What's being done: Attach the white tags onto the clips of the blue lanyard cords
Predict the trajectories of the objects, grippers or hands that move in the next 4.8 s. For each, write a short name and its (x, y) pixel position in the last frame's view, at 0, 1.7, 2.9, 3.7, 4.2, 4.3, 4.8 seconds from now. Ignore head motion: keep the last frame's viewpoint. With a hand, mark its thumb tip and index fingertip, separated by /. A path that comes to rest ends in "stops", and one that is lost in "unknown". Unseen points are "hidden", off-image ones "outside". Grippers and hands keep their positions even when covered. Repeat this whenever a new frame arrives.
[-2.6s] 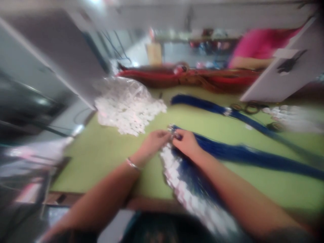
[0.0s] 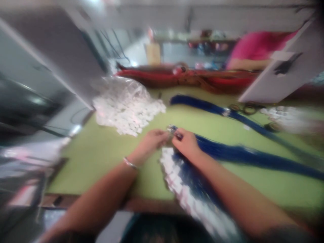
right hand: (175, 137)/(176, 140) (173, 136)/(172, 137) (175, 138)/(174, 140) (176, 139)/(176, 141) (174, 136)/(173, 134) (174, 136)/(173, 134) (174, 138)/(173, 139)

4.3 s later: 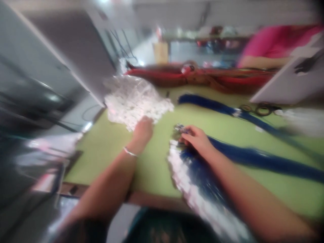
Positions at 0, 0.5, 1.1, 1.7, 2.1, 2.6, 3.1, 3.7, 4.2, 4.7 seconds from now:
small white tag: hidden hidden hidden hidden hidden (158, 121) (162, 124) (176, 133) (177, 134) hidden
left hand: (152, 123)/(154, 122) (152, 124)/(154, 123) (175, 132)/(176, 132) (178, 135)/(176, 137) (177, 134)/(175, 138) (162, 123)/(162, 123) (163, 126)/(165, 124) (179, 132)/(177, 135) (179, 132)/(177, 137) unknown
right hand: (182, 134)/(181, 132) (182, 136)/(181, 137) (181, 135)/(181, 138) (181, 139)/(181, 140) (181, 138)/(180, 140) (181, 134)/(181, 137) (181, 137)/(180, 138) (182, 138)/(183, 139) (182, 138)/(183, 140) (182, 138)/(180, 139)

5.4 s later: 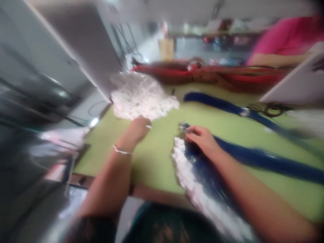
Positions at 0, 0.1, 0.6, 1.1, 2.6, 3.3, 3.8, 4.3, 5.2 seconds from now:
small white tag: (149, 127) (150, 127) (177, 132) (180, 132) (182, 134) hidden hidden hidden hidden
small white tag: hidden hidden hidden hidden hidden (157, 125) (182, 131) (182, 131) hidden
left hand: (148, 127)/(151, 126) (148, 127)/(151, 128) (175, 133)/(177, 129) (181, 133)/(180, 133) (184, 135)/(184, 136) (159, 126)/(159, 127) (184, 132)/(186, 128) (184, 134)/(182, 133) (163, 126)/(166, 127)

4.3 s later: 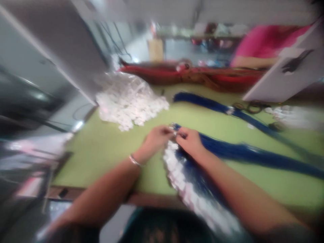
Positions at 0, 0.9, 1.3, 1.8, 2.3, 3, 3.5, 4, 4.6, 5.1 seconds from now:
small white tag: hidden hidden (145, 124) (169, 132) (173, 133) (177, 150) hidden hidden hidden hidden
small white tag: hidden hidden hidden hidden hidden hidden (149, 121) (156, 123) (170, 131) (172, 134)
left hand: (174, 135)/(172, 133) (153, 127)/(156, 128) (146, 125)/(147, 123) (170, 131)/(171, 131) (173, 135)/(172, 133) (175, 146)/(179, 146) (147, 123)/(149, 122) (155, 126)/(155, 126) (171, 129)/(171, 131) (173, 130)/(172, 135)
right hand: (178, 136)/(179, 139) (178, 131)/(178, 129) (177, 134)/(177, 138) (178, 134)/(177, 135) (176, 135)/(178, 137) (180, 128)/(178, 131) (177, 133)/(179, 135) (175, 135)/(177, 138) stops

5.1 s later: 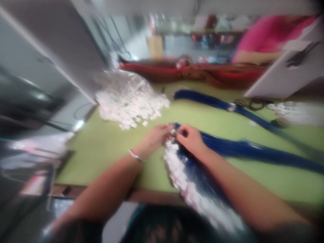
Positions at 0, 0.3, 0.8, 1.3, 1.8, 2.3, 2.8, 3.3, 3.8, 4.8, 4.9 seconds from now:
small white tag: hidden hidden hidden (145, 120) (157, 119) (172, 129) (172, 130) (174, 131) (175, 135) hidden hidden
left hand: (174, 128)/(173, 132) (175, 129)/(173, 133) (176, 130)/(175, 134) (154, 122)/(153, 121) (158, 124)/(160, 122) (173, 133)/(173, 132) (172, 128)/(170, 129) (175, 131)/(173, 132) (176, 133)/(176, 133) (155, 124)/(158, 125) (156, 123)/(158, 124)
right hand: (178, 134)/(179, 136) (178, 135)/(180, 137) (178, 136)/(178, 139) (179, 128)/(179, 128) (178, 133)/(178, 133) (176, 134)/(177, 135) (178, 133)/(179, 136) (178, 134)/(180, 137) (178, 134)/(180, 138) (180, 131)/(181, 131) (179, 131)/(181, 132)

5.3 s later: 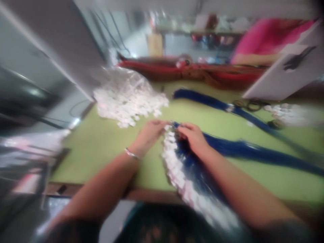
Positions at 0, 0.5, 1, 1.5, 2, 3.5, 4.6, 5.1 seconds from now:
small white tag: (168, 127) (170, 126) (173, 130) (173, 131) hidden hidden hidden hidden
small white tag: hidden hidden hidden hidden hidden (173, 129) (188, 161) hidden
left hand: (169, 122)/(168, 125) (171, 125)/(171, 123) (174, 129)/(173, 127) (175, 131)/(174, 130) (155, 118)/(159, 115) (174, 130)/(173, 129) (187, 163)/(193, 166) (148, 122)/(152, 122)

